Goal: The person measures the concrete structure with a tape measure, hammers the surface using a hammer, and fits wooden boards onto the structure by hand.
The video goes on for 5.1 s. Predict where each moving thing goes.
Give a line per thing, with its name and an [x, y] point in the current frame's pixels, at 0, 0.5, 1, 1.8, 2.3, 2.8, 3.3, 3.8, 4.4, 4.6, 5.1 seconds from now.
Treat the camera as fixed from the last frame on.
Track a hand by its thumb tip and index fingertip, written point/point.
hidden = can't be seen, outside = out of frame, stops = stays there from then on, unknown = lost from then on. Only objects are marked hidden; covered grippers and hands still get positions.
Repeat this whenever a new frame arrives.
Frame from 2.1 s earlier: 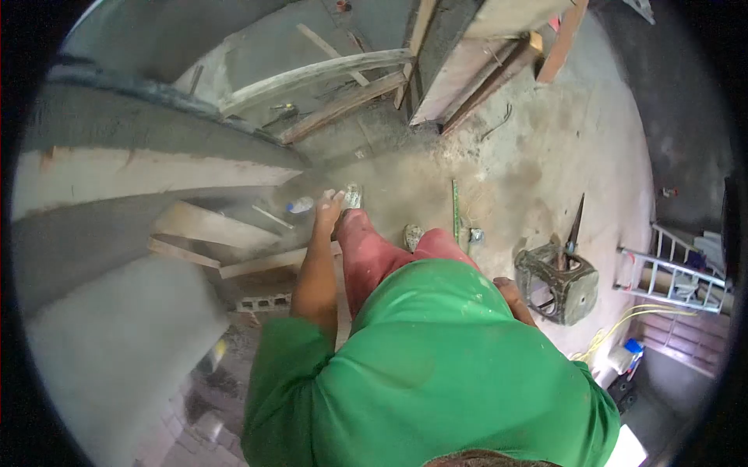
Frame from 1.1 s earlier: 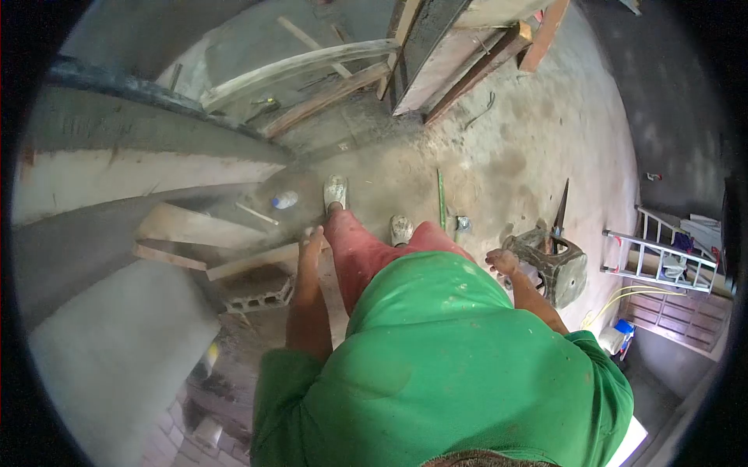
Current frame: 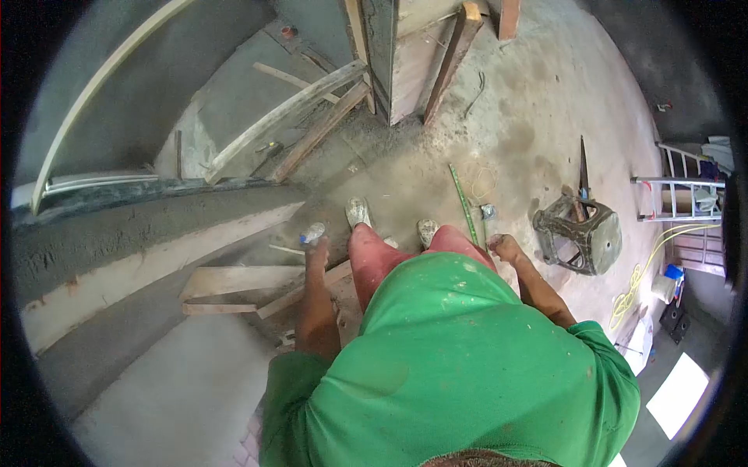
left hand: [325, 239]/[324, 245] [343, 244]/[337, 247] [371, 166]/[360, 166] [480, 160]/[465, 155] [568, 73]/[553, 69] [557, 63]/[547, 61] [573, 27]/[563, 28] outside unknown
right hand: [490, 247]/[488, 244] [501, 249]/[498, 250] [498, 282]/[494, 283] [571, 230]/[567, 229] [605, 183]/[602, 183] [618, 144]/[615, 148] [640, 69]/[637, 69] [624, 42]/[624, 45] outside outside outside

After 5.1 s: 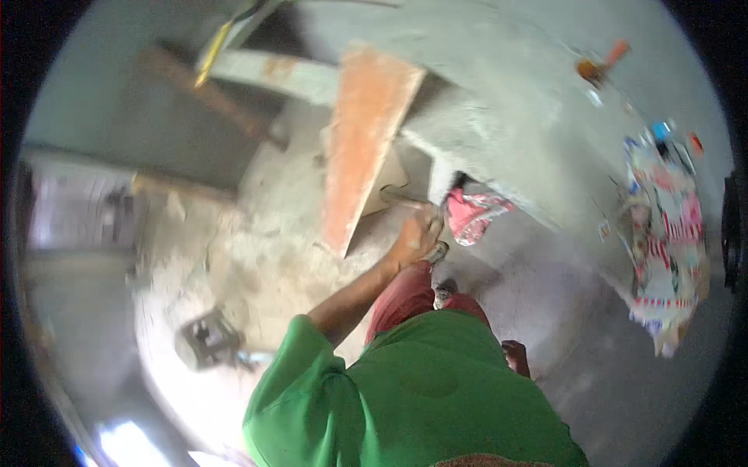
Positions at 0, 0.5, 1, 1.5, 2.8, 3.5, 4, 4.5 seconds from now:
claw hammer with dark grip: [243, 367] [243, 367] [243, 367] hidden hidden hidden [226, 382] [183, 395]
left hand: [439, 223]/[440, 219] [303, 360]/[303, 355] [252, 400]/[250, 397] [234, 383]/[235, 380] [212, 385]/[214, 384] [242, 371]/[245, 371] [224, 384]/[227, 386] [182, 399]/[185, 403]
right hand: [503, 346]/[501, 344] [469, 313]/[470, 311] [317, 334]/[322, 336] [276, 297]/[280, 297] [207, 357]/[208, 351] [208, 346]/[207, 340] [206, 348]/[207, 343] [196, 339]/[199, 336]

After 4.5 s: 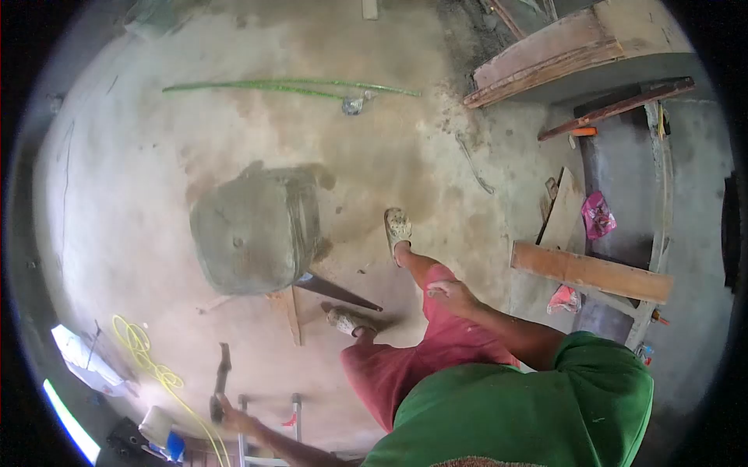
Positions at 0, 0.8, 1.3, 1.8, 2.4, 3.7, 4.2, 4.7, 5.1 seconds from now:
claw hammer with dark grip: [221, 381] [475, 139] [497, 154] [478, 86] [472, 59] [468, 61] [472, 63] [478, 70] [475, 71]
left hand: [219, 395]/[217, 398] [473, 85]/[456, 63] [362, 8]/[354, 16] outside outside [491, 60]/[491, 63] stops
right hand: [434, 293]/[433, 286] [486, 99]/[485, 101] [506, 107]/[509, 113] [491, 46]/[494, 50] [489, 26]/[487, 32] [478, 38]/[479, 45] [481, 41]/[485, 48] [485, 45]/[489, 51] [483, 47]/[487, 54]

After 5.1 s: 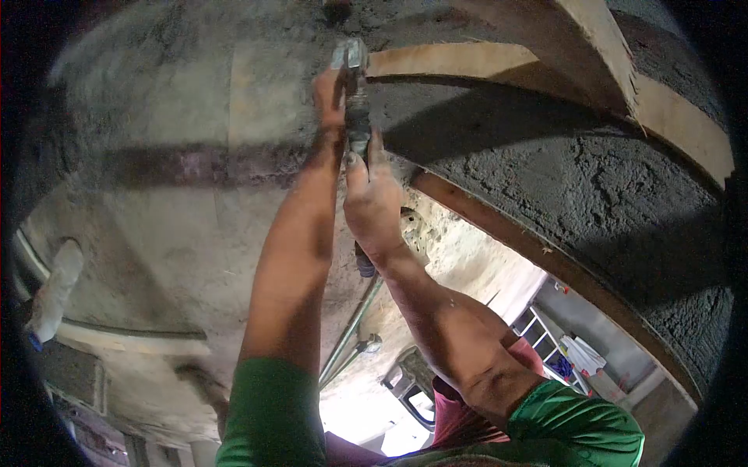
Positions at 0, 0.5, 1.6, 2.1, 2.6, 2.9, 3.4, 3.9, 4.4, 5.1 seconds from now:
claw hammer with dark grip: [356, 123] [357, 124] [361, 118] [357, 116] [360, 117] [362, 120] [354, 117] [365, 125] [329, 161] [231, 308]
left hand: [362, 74]/[353, 66] [356, 79]/[355, 76] [353, 75]/[350, 71] [355, 68]/[354, 62] [343, 62]/[347, 65] [338, 62]/[347, 65] [359, 71]/[352, 60] [358, 74]/[335, 46] [273, 190]/[245, 175] [265, 421]/[258, 407]
right hand: [355, 159]/[374, 134] [353, 167]/[373, 136] [352, 156]/[373, 128] [354, 151]/[371, 129] [358, 151]/[374, 129] [355, 152]/[378, 125] [353, 157]/[371, 134] [361, 148]/[380, 124] [334, 195]/[360, 158] [367, 169]/[380, 136]

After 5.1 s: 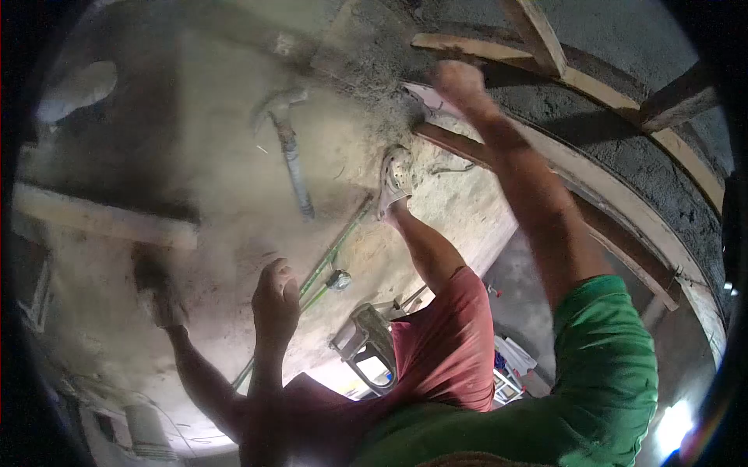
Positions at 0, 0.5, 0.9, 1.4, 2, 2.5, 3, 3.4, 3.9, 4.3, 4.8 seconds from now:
claw hammer with dark grip: [291, 152] [291, 152] [291, 152] [291, 152] [300, 214] outside [431, 449] [398, 446] [398, 456] [404, 456] outside
left hand: [288, 281]/[283, 264] [281, 272]/[274, 256] [279, 267]/[273, 251] [275, 275]/[266, 255] [218, 361]/[194, 341] outside/[148, 465] unknown
right hand: [432, 81]/[440, 70] [470, 57]/[475, 48] [475, 46]/[475, 45] [315, 175]/[330, 160] [303, 224]/[314, 229] [466, 462]/[467, 454] [416, 449]/[414, 448] [382, 447]/[382, 447] [382, 456]/[380, 455] [387, 456]/[387, 455] outside

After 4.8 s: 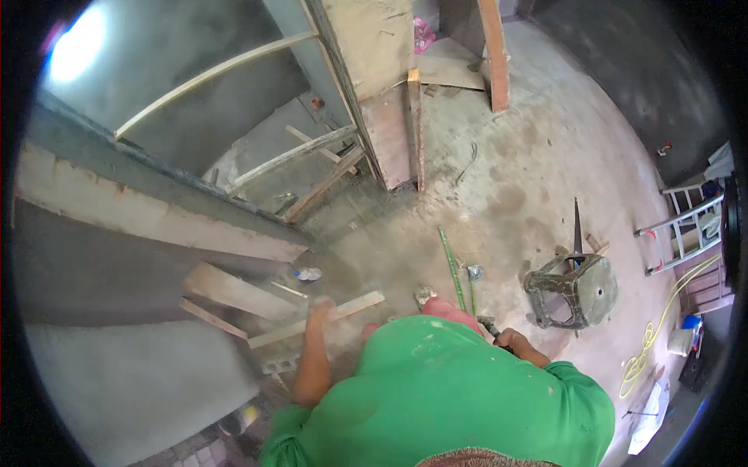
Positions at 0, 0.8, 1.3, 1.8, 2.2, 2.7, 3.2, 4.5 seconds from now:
claw hammer with dark grip: [494, 332] [503, 300] [496, 303] [488, 306] [500, 327] [523, 347] [523, 358] [599, 297]
left hand: [328, 301]/[332, 302] [312, 88]/[324, 95] [327, 78]/[335, 83] [324, 116]/[326, 117] [351, 311]/[346, 308] [384, 289]/[377, 283] [359, 373]/[359, 377] [477, 380]/[466, 380]
right hand: [494, 343]/[498, 348] [500, 315]/[504, 319] [480, 325]/[483, 332] [483, 318]/[487, 325] [494, 335]/[499, 342] [524, 359]/[526, 363] [520, 371]/[524, 377] [592, 321]/[594, 325]

